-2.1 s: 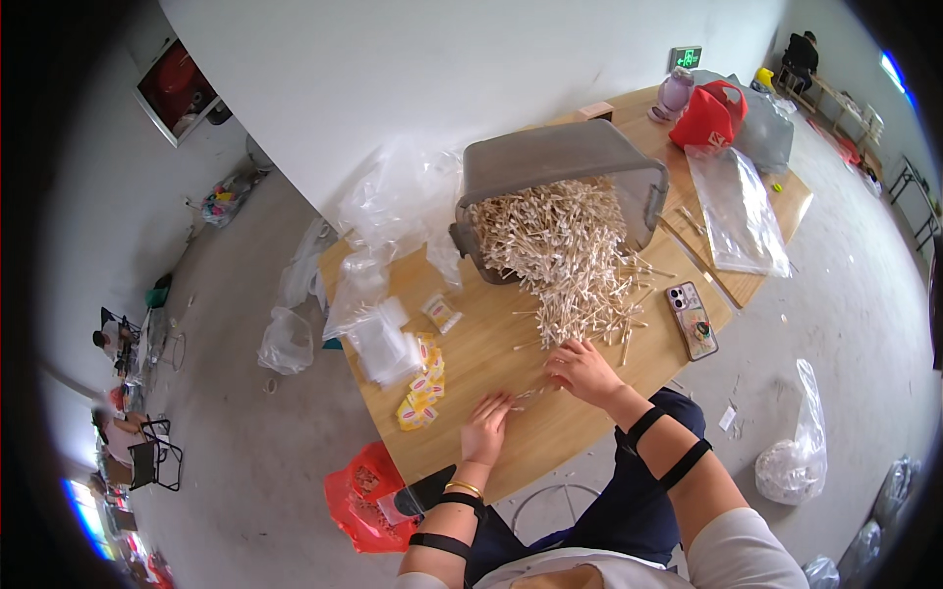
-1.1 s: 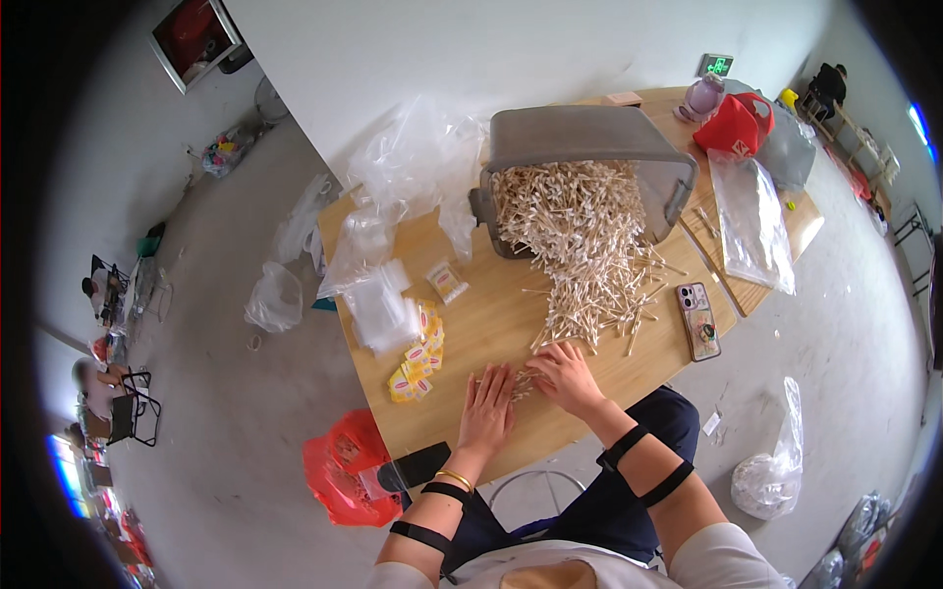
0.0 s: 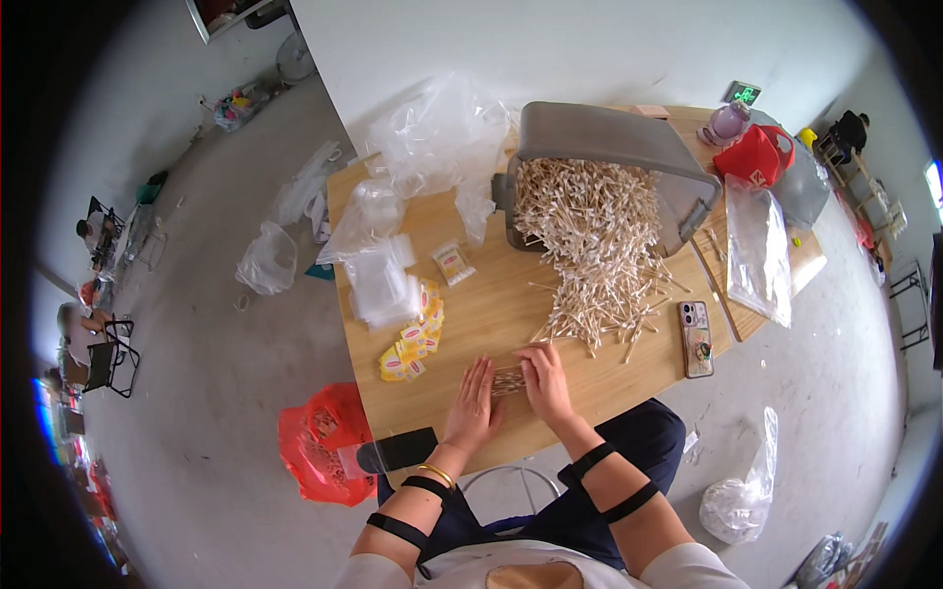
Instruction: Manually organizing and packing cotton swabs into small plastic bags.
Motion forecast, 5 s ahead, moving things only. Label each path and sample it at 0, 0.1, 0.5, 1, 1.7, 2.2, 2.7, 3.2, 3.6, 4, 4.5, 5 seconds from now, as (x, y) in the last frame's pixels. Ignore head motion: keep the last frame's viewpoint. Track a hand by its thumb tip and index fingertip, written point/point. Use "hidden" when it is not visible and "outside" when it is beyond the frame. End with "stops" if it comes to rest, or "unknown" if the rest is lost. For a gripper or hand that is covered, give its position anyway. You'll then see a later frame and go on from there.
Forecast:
left hand: (500, 402)/(488, 361) (504, 401)/(494, 361) (515, 408)/(498, 366) (519, 422)/(495, 378) (517, 399)/(480, 352) (518, 405)/(499, 359) (521, 417)/(504, 374) (521, 417)/(502, 371) (525, 408)/(506, 363) (520, 409)/(505, 366) (520, 411)/(498, 363) (515, 412)/(497, 360)
right hand: (524, 363)/(519, 355) (512, 366)/(504, 355) (557, 352)/(554, 333) (507, 369)/(504, 362) (532, 354)/(532, 351) (522, 373)/(517, 364) (542, 338)/(541, 332) (529, 372)/(521, 356) (558, 356)/(557, 354) (534, 356)/(530, 346) (511, 367)/(509, 360) (507, 370)/(497, 356)

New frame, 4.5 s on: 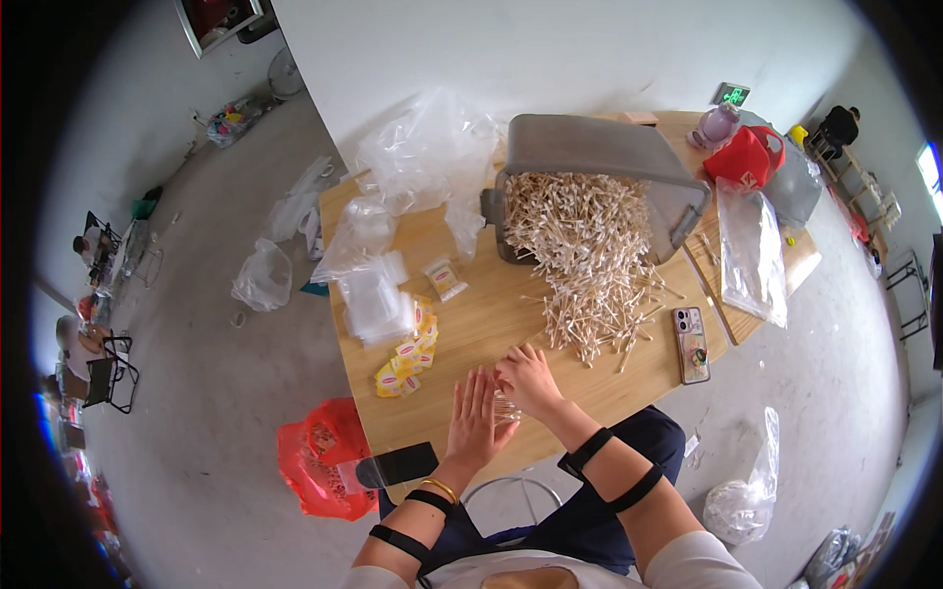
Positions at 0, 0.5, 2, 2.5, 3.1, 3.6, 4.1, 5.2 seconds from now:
bunch of cotton swabs: (504, 408) (495, 412) (489, 414) (495, 396) (492, 388) (493, 392) (490, 387) (490, 384)
left hand: (515, 423)/(491, 377) (510, 424)/(490, 374) (506, 449)/(488, 404) (513, 419)/(482, 369) (511, 424)/(485, 374) (506, 418)/(485, 368) (506, 422)/(488, 371) (505, 408)/(491, 354)
right hand: (504, 380)/(502, 373) (500, 383)/(490, 370) (537, 387)/(531, 376) (533, 388)/(529, 376) stops

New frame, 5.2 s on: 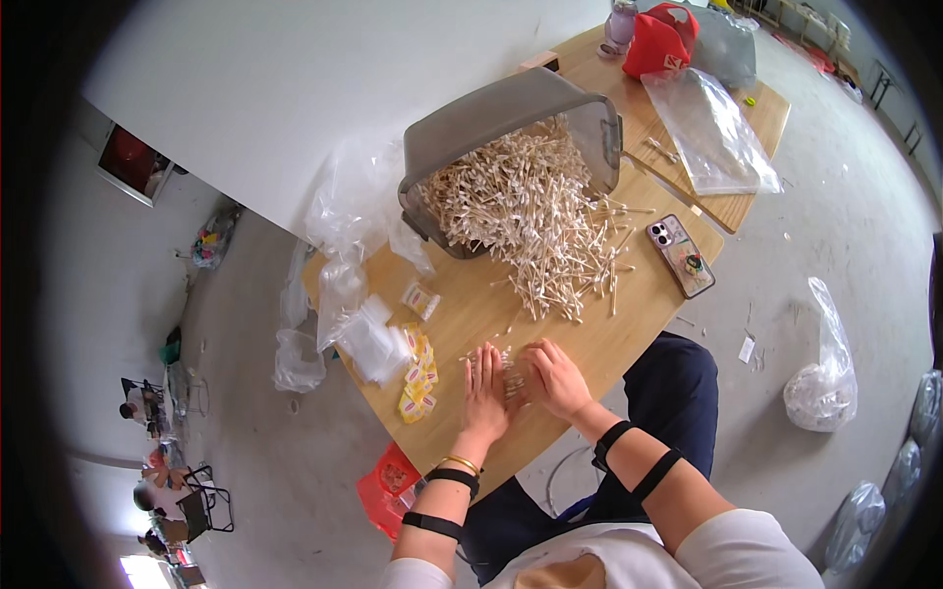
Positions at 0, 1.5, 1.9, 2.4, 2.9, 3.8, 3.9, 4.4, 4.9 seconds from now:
left hand: (527, 390)/(493, 346) (533, 405)/(499, 367) (518, 379)/(481, 341) (523, 394)/(495, 356) (493, 390)/(452, 360) (512, 411)/(475, 383) (516, 411)/(477, 383) (551, 426)/(513, 390) unknown
right hand: (535, 368)/(527, 356) (533, 367)/(527, 356) (534, 368)/(527, 356) (536, 368)/(528, 355) (526, 364)/(517, 345) (533, 385)/(520, 365) (554, 377)/(542, 357) (553, 379)/(544, 359) (548, 383)/(540, 360)

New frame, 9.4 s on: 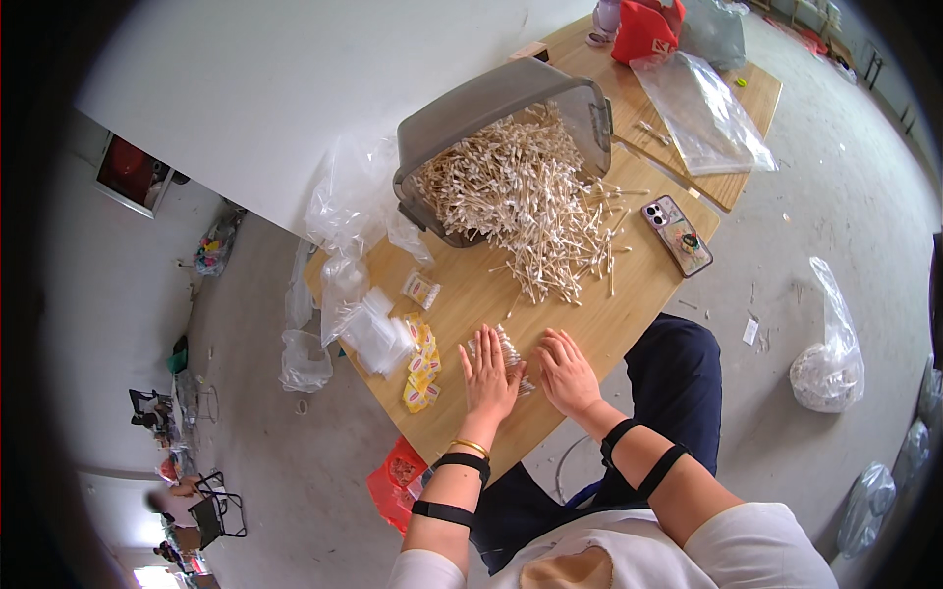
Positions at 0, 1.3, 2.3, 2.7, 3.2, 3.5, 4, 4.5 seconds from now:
bunch of cotton swabs: (501, 361) (512, 362) (515, 363) (515, 362) (520, 362) (520, 362) (512, 365) (509, 368)
bunch of cotton swabs: hidden (537, 275) (497, 297) (495, 308) (502, 313) (504, 310) (496, 313) (499, 315)
left hand: (525, 361)/(490, 329) (511, 360)/(486, 331) (521, 361)/(495, 332) (519, 361)/(489, 331) (526, 355)/(490, 326) (527, 355)/(492, 327) (519, 357)/(486, 329) (485, 327)/(464, 313)
right hand: (543, 370)/(537, 349) (540, 296)/(541, 268) (503, 308)/(499, 283) (504, 311)/(498, 299) (529, 308)/(520, 297) (551, 280)/(549, 278) (521, 282)/(519, 281) (531, 284)/(528, 281)

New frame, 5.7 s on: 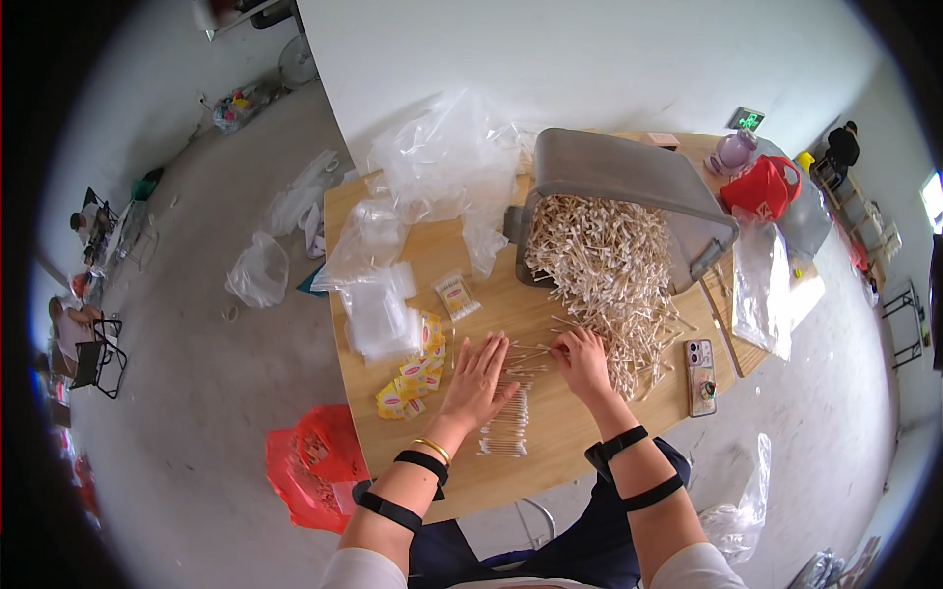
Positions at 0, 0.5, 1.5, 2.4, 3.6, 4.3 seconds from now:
bunch of cotton swabs: (523, 361) (520, 365) (507, 362) (505, 360) (513, 350) (502, 352)
left hand: (515, 384)/(501, 339) (509, 393)/(508, 355) (472, 349)/(468, 349) (471, 369)/(478, 350) (517, 381)/(504, 337) (508, 362)/(483, 323)
right hand: (556, 350)/(558, 345) (548, 339)/(549, 335) (539, 371)/(543, 368) (541, 369)/(541, 364) (555, 356)/(558, 352) (510, 355)/(511, 333)

